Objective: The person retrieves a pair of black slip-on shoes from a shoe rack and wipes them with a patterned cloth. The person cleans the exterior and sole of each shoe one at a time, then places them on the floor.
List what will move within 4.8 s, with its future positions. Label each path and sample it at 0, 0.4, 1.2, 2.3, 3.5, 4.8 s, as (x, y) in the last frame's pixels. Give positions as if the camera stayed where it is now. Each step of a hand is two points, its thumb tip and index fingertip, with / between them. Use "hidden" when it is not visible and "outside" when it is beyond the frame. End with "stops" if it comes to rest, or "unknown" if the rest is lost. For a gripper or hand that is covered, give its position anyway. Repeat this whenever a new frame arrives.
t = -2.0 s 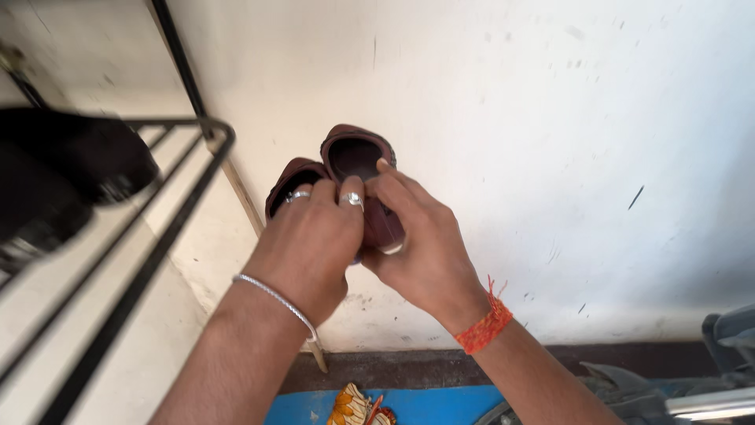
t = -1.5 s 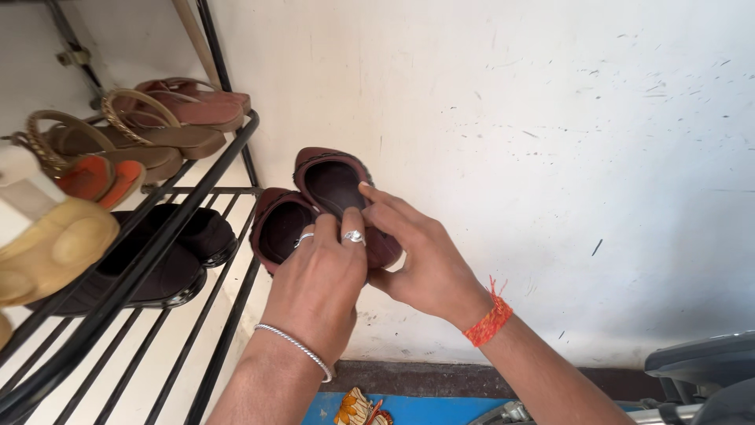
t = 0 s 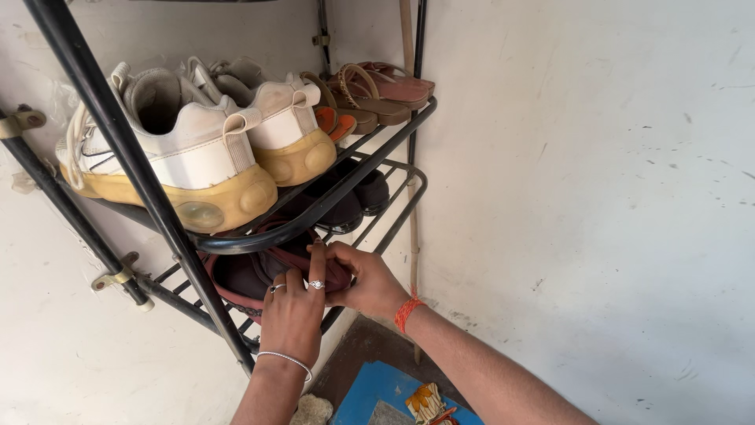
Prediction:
pair of maroon loafers: (262, 274) (250, 284) (242, 279) (212, 328) (212, 328) hidden
black slip-on shoe: (366, 187) (366, 187) (366, 187) (356, 189) (415, 297) (406, 392)
black slip-on shoe: (333, 209) (333, 209) (333, 209) (314, 212) (384, 291) (384, 371)
left hand: (303, 308)/(314, 238) (313, 303)/(307, 242) (314, 289)/(295, 255) (363, 242)/(326, 216) (392, 326)/(394, 307) (383, 407)/(386, 394)
right hand: (321, 303)/(318, 262) (327, 312)/(316, 265) (328, 279)/(301, 247) (364, 229)/(359, 210) (410, 318)/(409, 313) (394, 406)/(397, 401)

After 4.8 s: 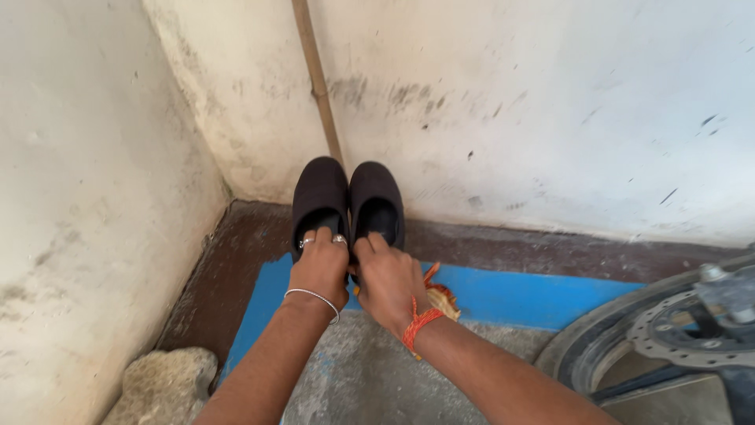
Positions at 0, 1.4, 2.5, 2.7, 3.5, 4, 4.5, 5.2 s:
black slip-on shoe: (376, 210) (367, 283) (368, 277) (372, 290) (360, 296) (380, 308) (362, 313) (346, 324)
black slip-on shoe: (320, 207) (313, 386) stops
orange and cream patterned cloth: (434, 299) (437, 298) (440, 260) (429, 276) (424, 306) (441, 285) (391, 302) (393, 292)
left hand: (338, 285)/(340, 259) (364, 359)/(370, 320) (389, 300)/(371, 279) (400, 300)/(380, 242) (411, 311)/(392, 283) (410, 279)/(369, 251) (328, 240)/(343, 254) (308, 240)/(334, 243)
right hand: (360, 273)/(363, 259) (402, 309)/(406, 279) (464, 262)/(455, 256) (447, 267)/(438, 262) (440, 319)/(433, 216) (427, 297)/(430, 248) (382, 323)/(361, 284) (363, 328)/(342, 310)

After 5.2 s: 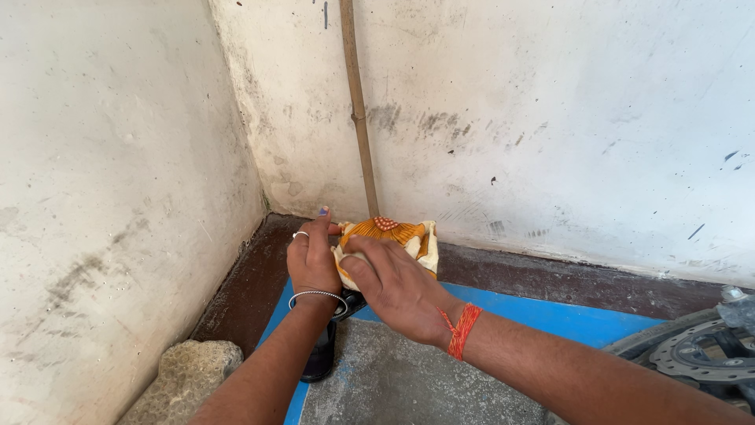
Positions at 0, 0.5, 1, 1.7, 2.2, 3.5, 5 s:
black slip-on shoe: (349, 295) (356, 279) (354, 280) (366, 279) (376, 276) (322, 247) (359, 215)
orange and cream patterned cloth: (389, 244) (379, 246) (347, 239) (392, 236) (421, 268) (347, 204) (400, 164)
left hand: (320, 213)/(338, 225) (314, 213)/(334, 231) (301, 213)/(319, 239) (328, 211)/(337, 236) (361, 225)/(355, 244) (293, 198)/(287, 224) (293, 102)/(334, 180)
right hand: (366, 281)/(349, 260) (382, 260)/(361, 235) (379, 260)/(337, 242) (399, 256)/(360, 239) (399, 257)/(379, 247) (368, 242)/(313, 234) (428, 181)/(386, 160)

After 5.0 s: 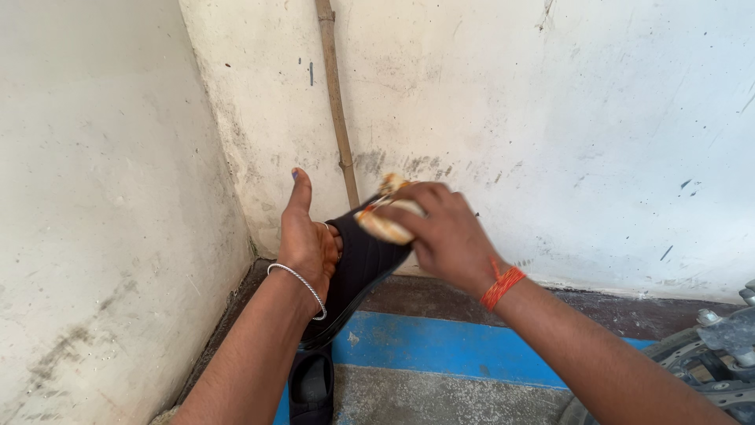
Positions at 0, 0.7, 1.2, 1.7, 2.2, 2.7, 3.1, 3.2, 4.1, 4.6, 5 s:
black slip-on shoe: (354, 266) (337, 268) (337, 268) (339, 268) (340, 270) (342, 257) (351, 258) (354, 259) (331, 247) (343, 241) (325, 246)
orange and cream patterned cloth: (389, 214) (372, 238) (380, 231) (413, 213) (367, 236) (386, 218) (408, 201) (417, 198) (383, 215) (429, 190) (367, 232)
left hand: (287, 166)/(328, 233) (273, 180)/(287, 243) (277, 184)/(294, 240) (272, 184)/(289, 241) (285, 202)/(326, 246) (304, 201)/(332, 245) (308, 195)/(336, 248) (309, 194)/(334, 250) (368, 273)/(364, 274) (369, 278)/(366, 276) (368, 293)/(365, 289)
right hand: (417, 228)/(377, 211) (394, 267)/(351, 248) (404, 276)/(349, 256) (439, 240)/(391, 221) (379, 270)/(332, 246) (414, 245)/(372, 210) (427, 220)/(389, 195) (443, 219)/(406, 189) (410, 241)/(364, 213) (456, 212)/(417, 179) (401, 262)/(349, 238)

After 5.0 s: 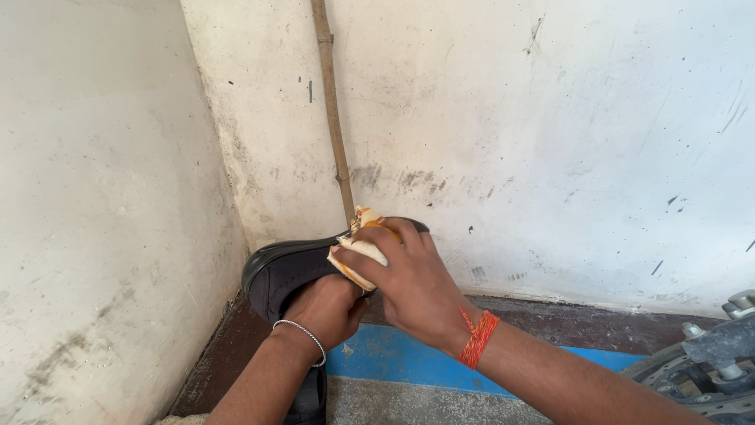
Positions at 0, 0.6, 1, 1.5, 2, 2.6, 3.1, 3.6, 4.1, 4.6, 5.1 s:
black slip-on shoe: (321, 260) (324, 261) (339, 260) (324, 265) (336, 274) (347, 254) (340, 283) (368, 321) (330, 281) (314, 315) (351, 303)
orange and cream patterned cloth: (361, 247) (371, 239) (396, 224) (353, 248) (393, 251) (412, 258) (388, 287) (347, 223) (356, 296) (350, 253) (381, 268)
left hand: (362, 306)/(360, 302) (360, 305)/(359, 308) (363, 299)/(364, 303) (358, 304)/(358, 303) (345, 317)/(349, 318) (363, 295)/(367, 284) (284, 227)/(296, 241) (332, 232)/(350, 239) (274, 230)/(290, 234) (290, 232)/(321, 253) (307, 227)/(354, 263)
right hand: (393, 276)/(343, 252) (400, 272)/(347, 242) (424, 257)/(377, 225) (382, 282)/(336, 257) (403, 300)/(380, 245) (401, 291)/(397, 244) (373, 341)/(375, 266) (349, 242)/(344, 215) (374, 317)/(344, 306) (355, 282)/(328, 264) (393, 266)/(361, 249)

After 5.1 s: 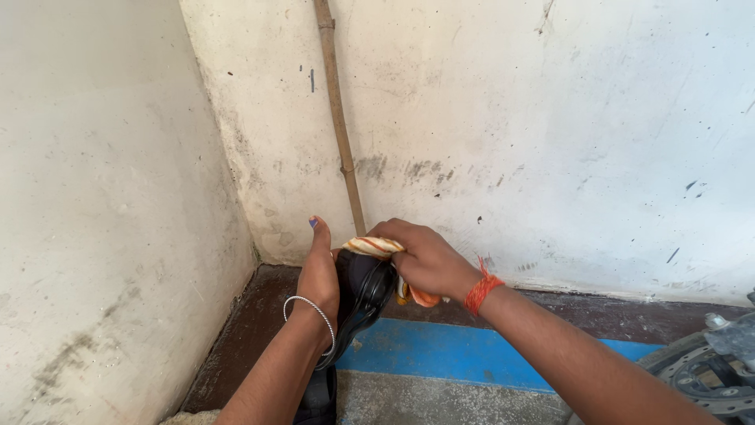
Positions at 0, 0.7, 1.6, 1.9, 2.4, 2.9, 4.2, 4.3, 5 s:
black slip-on shoe: (357, 295) (360, 285) (337, 230) (336, 247) (343, 243) (343, 251) (323, 277) (319, 278) (309, 275)
orange and cream patterned cloth: (387, 260) (404, 268) (404, 231) (352, 211) (391, 236) (396, 244) (341, 239) (335, 238) (337, 271)
left hand: (312, 219)/(360, 254) (301, 197)/(347, 233) (256, 142)/(292, 184) (285, 145)/(312, 197) (282, 153)/(310, 196) (268, 165)/(297, 216) (248, 195)/(292, 227) (248, 198)/(291, 227) (248, 204)/(280, 235)
right hand: (399, 258)/(366, 240) (413, 273)/(383, 248) (420, 246)/(389, 212) (392, 241)/(339, 211) (407, 244)/(378, 206) (404, 247)/(374, 209) (317, 258)/(311, 226) (312, 264)/(303, 236) (316, 248)/(307, 236)

